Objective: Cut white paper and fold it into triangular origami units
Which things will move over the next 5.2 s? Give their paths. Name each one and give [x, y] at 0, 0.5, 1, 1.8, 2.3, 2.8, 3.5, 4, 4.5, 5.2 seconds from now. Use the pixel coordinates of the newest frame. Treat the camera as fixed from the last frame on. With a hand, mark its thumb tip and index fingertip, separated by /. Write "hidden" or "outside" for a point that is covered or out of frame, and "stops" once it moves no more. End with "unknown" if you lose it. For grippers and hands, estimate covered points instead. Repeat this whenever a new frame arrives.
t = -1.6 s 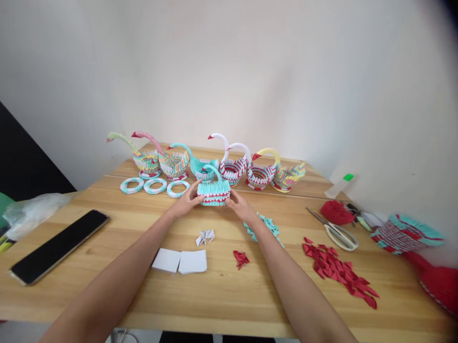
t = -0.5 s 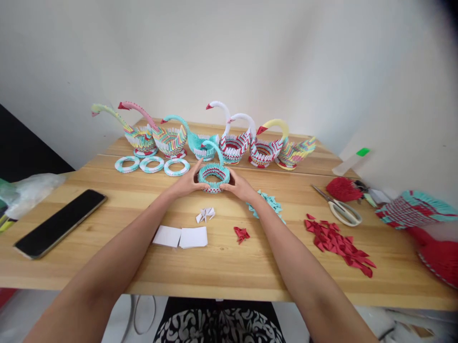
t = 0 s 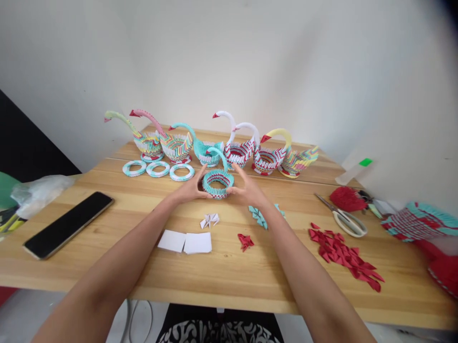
left hand: [213, 198]/[210, 163] [209, 200]/[209, 165] [208, 202]/[211, 168] [209, 195]/[211, 171] [207, 192]/[210, 170] [206, 187]/[208, 169] stops
right hand: [224, 191]/[228, 166] [213, 197]/[218, 195] [217, 197]/[221, 195] [217, 197]/[223, 193] [221, 195]/[226, 191] [219, 194]/[224, 190] [221, 197]/[228, 193] [226, 195]/[226, 190] [224, 196]/[226, 192] [215, 193]/[222, 191]

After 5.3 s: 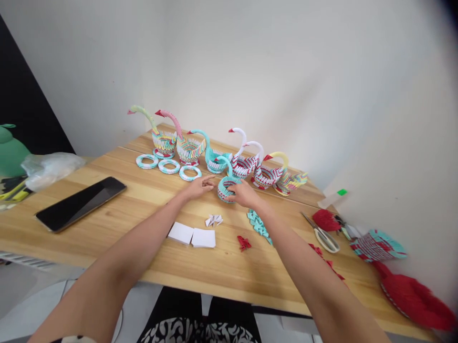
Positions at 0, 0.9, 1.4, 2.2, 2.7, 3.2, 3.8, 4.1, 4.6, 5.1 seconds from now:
turquoise and red striped origami swan basket: [229, 190] [230, 190] [231, 189] [232, 189] [224, 189] [224, 190] [223, 191] [225, 189] [223, 173] [227, 182]
left hand: [213, 187]/[215, 176] [214, 188]/[215, 176] [213, 188]/[215, 176] [216, 189]/[217, 175] [216, 194]/[220, 172] [210, 189]/[213, 171] [209, 190]/[214, 171] [212, 194]/[216, 171] [214, 175]/[216, 165] [214, 174]/[224, 180]
right hand: [225, 198]/[228, 195] [225, 197]/[229, 196] [227, 198]/[233, 197] [251, 179]/[247, 173] [240, 197]/[239, 183] unknown

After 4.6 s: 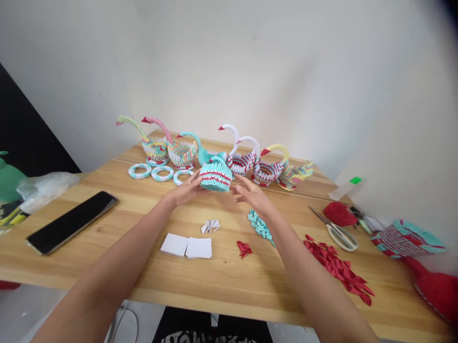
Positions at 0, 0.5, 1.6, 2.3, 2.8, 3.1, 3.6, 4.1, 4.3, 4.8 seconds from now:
turquoise and red striped origami swan basket: [215, 175] [219, 185] [226, 189] [245, 190] [227, 186] [221, 191] [228, 201] [215, 194] stops
left hand: [204, 179]/[208, 168] [205, 178]/[218, 183] [219, 203]/[223, 175] [226, 205]/[229, 170] [212, 189]/[220, 188] [202, 182]/[213, 185] [212, 191]/[217, 194] [196, 196]/[199, 192] [201, 202]/[201, 178] [213, 208]/[205, 171]
right hand: [235, 187]/[233, 175] [232, 196]/[236, 176] [233, 205]/[239, 178] [252, 213]/[268, 176] [240, 212]/[246, 184] [235, 215]/[239, 186] [230, 222]/[249, 188] [224, 209]/[229, 182] [228, 209]/[234, 182] [220, 206]/[227, 181]

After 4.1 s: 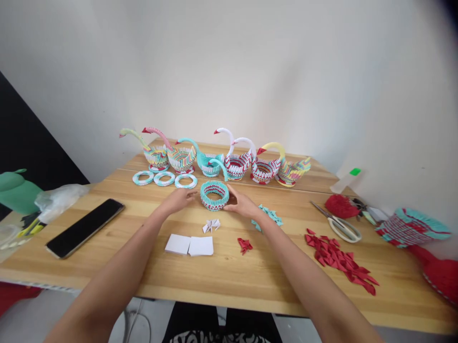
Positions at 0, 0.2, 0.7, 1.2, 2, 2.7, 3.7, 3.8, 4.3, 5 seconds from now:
left hand: [196, 198]/[200, 193] [201, 203]/[200, 180] [212, 208]/[203, 173] [200, 191]/[203, 177] [210, 206]/[207, 178] [205, 203]/[202, 177] [203, 200]/[200, 178] stops
right hand: [224, 208]/[227, 182] [227, 208]/[232, 182] [220, 206]/[225, 181] [209, 203]/[209, 197] [213, 200]/[217, 201] [210, 196]/[215, 197] [222, 204]/[220, 196] [218, 202]/[219, 197] [214, 198]/[220, 198] [207, 194]/[218, 196]

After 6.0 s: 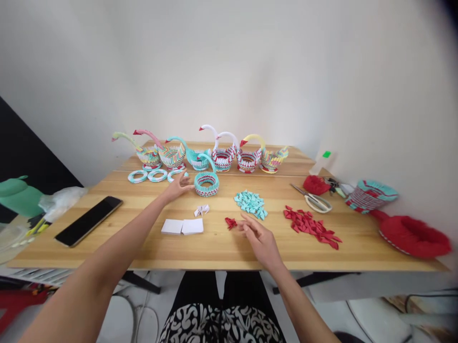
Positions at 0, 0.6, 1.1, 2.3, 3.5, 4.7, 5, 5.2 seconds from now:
left hand: [194, 186]/[186, 169] [204, 185]/[198, 162] [186, 236]/[190, 210] [186, 213]/[187, 203] [195, 189]/[204, 178] [198, 185]/[202, 179] stops
right hand: [244, 225]/[240, 213] [246, 229]/[240, 222] [221, 219]/[221, 218] [235, 318]/[233, 334] [188, 254]/[197, 254] [188, 256]/[195, 256] [192, 233]/[195, 232] [194, 229]/[193, 219]

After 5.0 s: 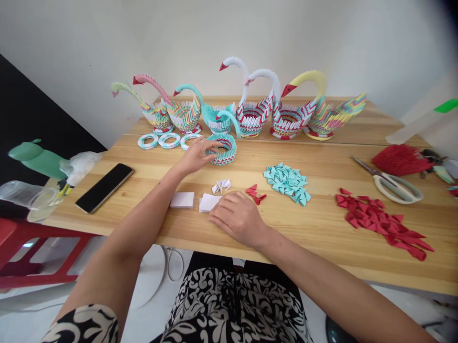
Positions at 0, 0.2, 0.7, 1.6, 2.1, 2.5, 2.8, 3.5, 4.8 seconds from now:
left hand: [217, 155]/[223, 146] [217, 156]/[223, 145] [206, 143]/[209, 127] [207, 153]/[212, 142] [213, 160]/[218, 147] [214, 159]/[219, 149] [212, 155]/[216, 147] [210, 155]/[215, 148] [213, 160]/[215, 141]
right hand: [209, 219]/[213, 216] [213, 212]/[211, 199] [214, 210]/[213, 207] [215, 209]/[212, 206] [216, 210]/[212, 207] stops

